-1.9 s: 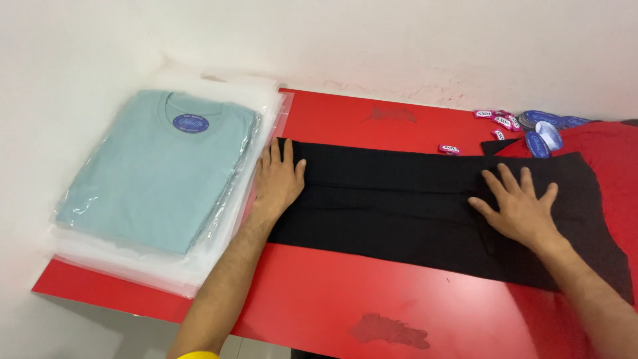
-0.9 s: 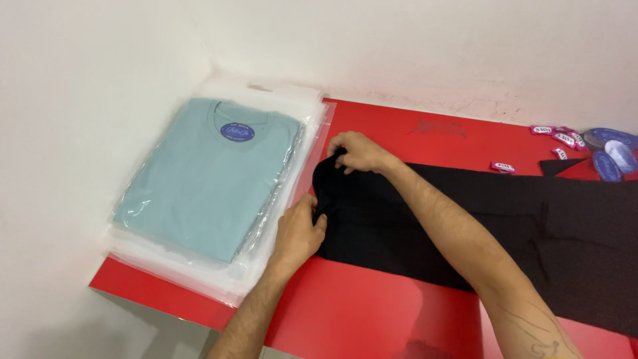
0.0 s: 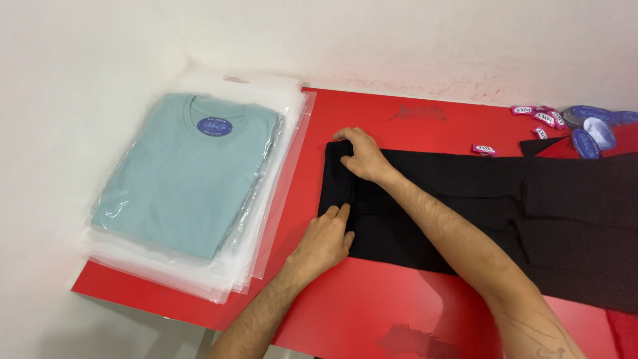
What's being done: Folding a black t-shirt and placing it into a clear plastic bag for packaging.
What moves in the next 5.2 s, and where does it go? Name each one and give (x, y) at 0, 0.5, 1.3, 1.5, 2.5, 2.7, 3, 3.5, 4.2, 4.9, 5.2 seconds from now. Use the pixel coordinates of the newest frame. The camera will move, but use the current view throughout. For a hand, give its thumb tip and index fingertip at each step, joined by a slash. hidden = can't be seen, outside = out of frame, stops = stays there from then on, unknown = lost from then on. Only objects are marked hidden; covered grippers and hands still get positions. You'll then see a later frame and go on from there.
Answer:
black t-shirt: (483, 217) (482, 217) (479, 215) (478, 215) (410, 204) (437, 212) (477, 203) (476, 223) (521, 236) (463, 225) (462, 224)
left hand: (348, 233)/(346, 208) (337, 242)/(346, 220) (349, 238)/(329, 200) (333, 232)/(313, 200) (249, 192)/(237, 183) (355, 201)/(348, 187) (557, 242)/(575, 230) (567, 274)/(588, 270) (522, 198)/(542, 195) (557, 284)/(568, 289) (550, 287)/(567, 290)
right hand: (345, 159)/(334, 138) (352, 162)/(340, 144) (325, 171)/(323, 148) (339, 169)/(318, 164) (297, 134)/(284, 132) (356, 98)/(356, 117) (522, 146)/(528, 126) (550, 189)/(553, 167) (455, 123)/(442, 95) (546, 193)/(552, 170) (545, 192)/(559, 172)

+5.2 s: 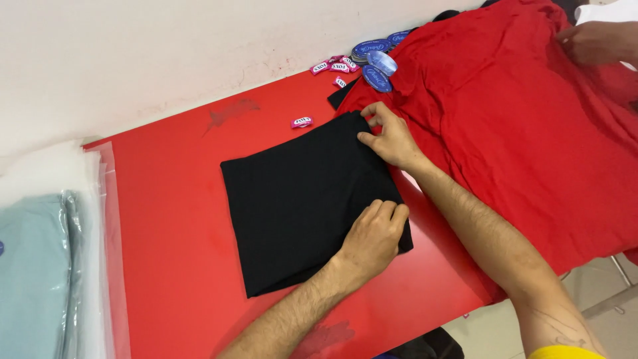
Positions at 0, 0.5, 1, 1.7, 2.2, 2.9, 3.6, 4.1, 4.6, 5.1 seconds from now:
black t-shirt: (309, 202) (311, 205) (313, 203) (318, 205) (309, 217) (269, 232) (271, 224) (263, 225) (262, 229) (253, 230)
left hand: (390, 222)/(401, 218) (402, 234)/(402, 231) (404, 229)/(395, 206) (332, 187)/(306, 159) (290, 189)/(267, 165) (255, 179)/(226, 164) (238, 177)/(213, 161) (220, 184)/(203, 165) (257, 243)/(235, 218) (257, 291)/(226, 258)
right hand: (362, 136)/(364, 114) (363, 144)/(359, 126) (368, 135)/(368, 113) (329, 172)/(335, 140) (322, 206)/(331, 170) (285, 223)/(284, 188) (250, 169)/(253, 144) (239, 184)/(247, 150) (268, 230)/(272, 195) (304, 243)/(299, 206)

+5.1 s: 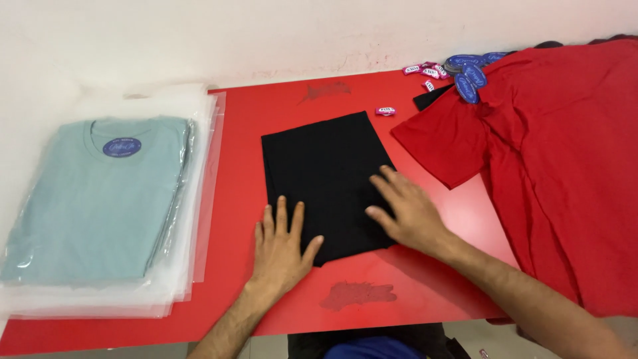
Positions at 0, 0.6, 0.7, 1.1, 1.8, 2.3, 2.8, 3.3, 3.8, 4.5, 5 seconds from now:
black t-shirt: (329, 187) (334, 190) (334, 190) (333, 190) (333, 190) (336, 193) (344, 187) (349, 198) stops
left hand: (320, 239)/(299, 206) (303, 257)/(282, 279) (303, 259)/(285, 275) (291, 258)/(284, 261) (294, 254)/(288, 232) (276, 255)/(293, 241) (246, 170)/(237, 163) (272, 144)/(266, 136) (270, 150)/(270, 143) (267, 146)/(269, 142) (287, 136)/(289, 132)
right hand: (370, 210)/(373, 178) (414, 228)/(425, 237) (409, 232)/(430, 247) (406, 235)/(428, 246) (403, 227)/(426, 236) (407, 229)/(397, 221) (468, 124)/(480, 109) (381, 123)/(390, 111) (378, 125)/(379, 116) (372, 117)/(370, 113) (366, 121)/(366, 115)

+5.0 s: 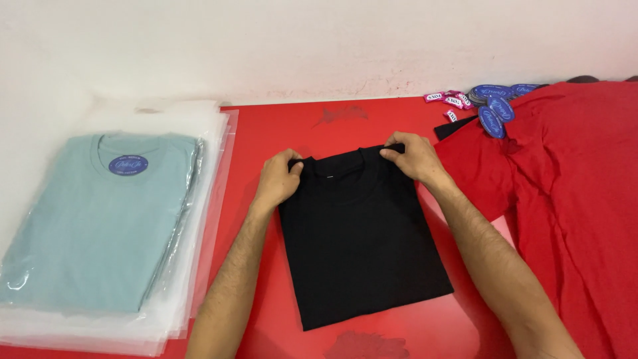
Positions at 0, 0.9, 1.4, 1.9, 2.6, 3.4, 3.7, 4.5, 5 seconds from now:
black t-shirt: (359, 237) (361, 234) (362, 234) (361, 240) (356, 240) (356, 227) (354, 223) (356, 228) (354, 229)
left hand: (300, 165)/(302, 159) (297, 162)/(297, 158) (386, 147)/(387, 133) (384, 154)/(377, 147) (351, 203)/(336, 178) (341, 212)/(315, 184) (373, 271)/(346, 228) (397, 303)/(393, 259) (415, 310)/(419, 271)
right hand: (384, 152)/(384, 146) (393, 138)/(392, 131) (393, 142)/(395, 132) (393, 157)/(395, 143) (355, 183)/(371, 159) (352, 211)/(368, 179) (357, 252)/(366, 212) (363, 217)/(365, 189) (315, 225)/(299, 194)

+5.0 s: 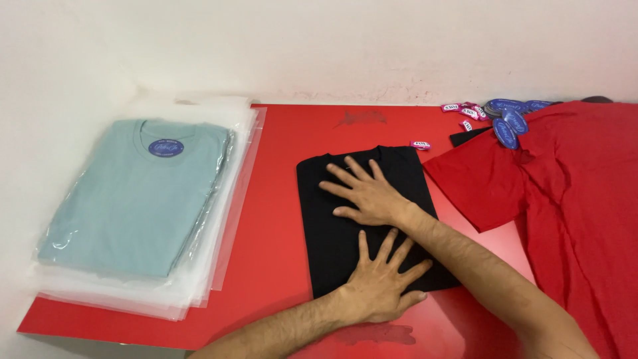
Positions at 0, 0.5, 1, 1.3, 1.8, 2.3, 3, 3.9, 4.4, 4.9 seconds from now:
black t-shirt: (371, 219) (351, 225) (348, 222) (358, 218) (356, 217) (359, 216) (378, 239) stops
clear plastic bag: hidden hidden hidden hidden hidden hidden (246, 170) (235, 189) (258, 187) (262, 186)
left hand: (426, 294)/(431, 261) (385, 298)/(385, 258) (367, 227)/(361, 196) (366, 187)/(363, 166) (346, 169)/(332, 152) (364, 234)/(347, 209) (264, 190)/(253, 173) (241, 185)/(239, 172) (242, 186)/(237, 171) (247, 184)/(240, 173)
right hand: (335, 212)/(321, 184) (338, 186)/(337, 167) (394, 222)/(409, 209) (378, 198)/(389, 182) (353, 172)/(363, 153) (365, 233)/(370, 203) (299, 212)/(299, 192) (243, 181)/(243, 166) (269, 203)/(284, 182) (270, 196)/(272, 187)

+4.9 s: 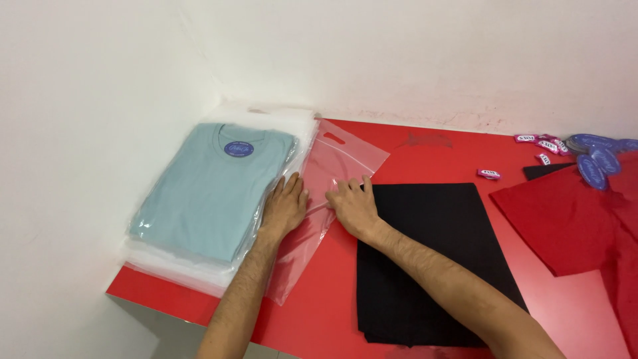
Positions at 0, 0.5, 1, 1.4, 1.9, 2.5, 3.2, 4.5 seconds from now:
black t-shirt: (434, 261) (434, 261) (434, 261) (434, 261) (434, 261) (434, 261) (441, 263) (486, 273)
clear plastic bag: (321, 194) (337, 195) (397, 168) (401, 214) (400, 196) (382, 160) (363, 147) (371, 166)
left hand: (307, 191)/(301, 180) (302, 185)/(301, 179) (330, 153)/(328, 130) (397, 211)/(384, 179) (359, 142)/(360, 140) (402, 207)/(394, 187) (373, 184)/(371, 177) (454, 245)/(461, 243)
right hand: (328, 205)/(329, 197) (369, 142)/(374, 143) (460, 89)/(460, 101) (435, 160)/(439, 165) (431, 146)/(438, 146) (398, 191)/(402, 170) (406, 236)/(411, 208) (461, 225)/(451, 226)

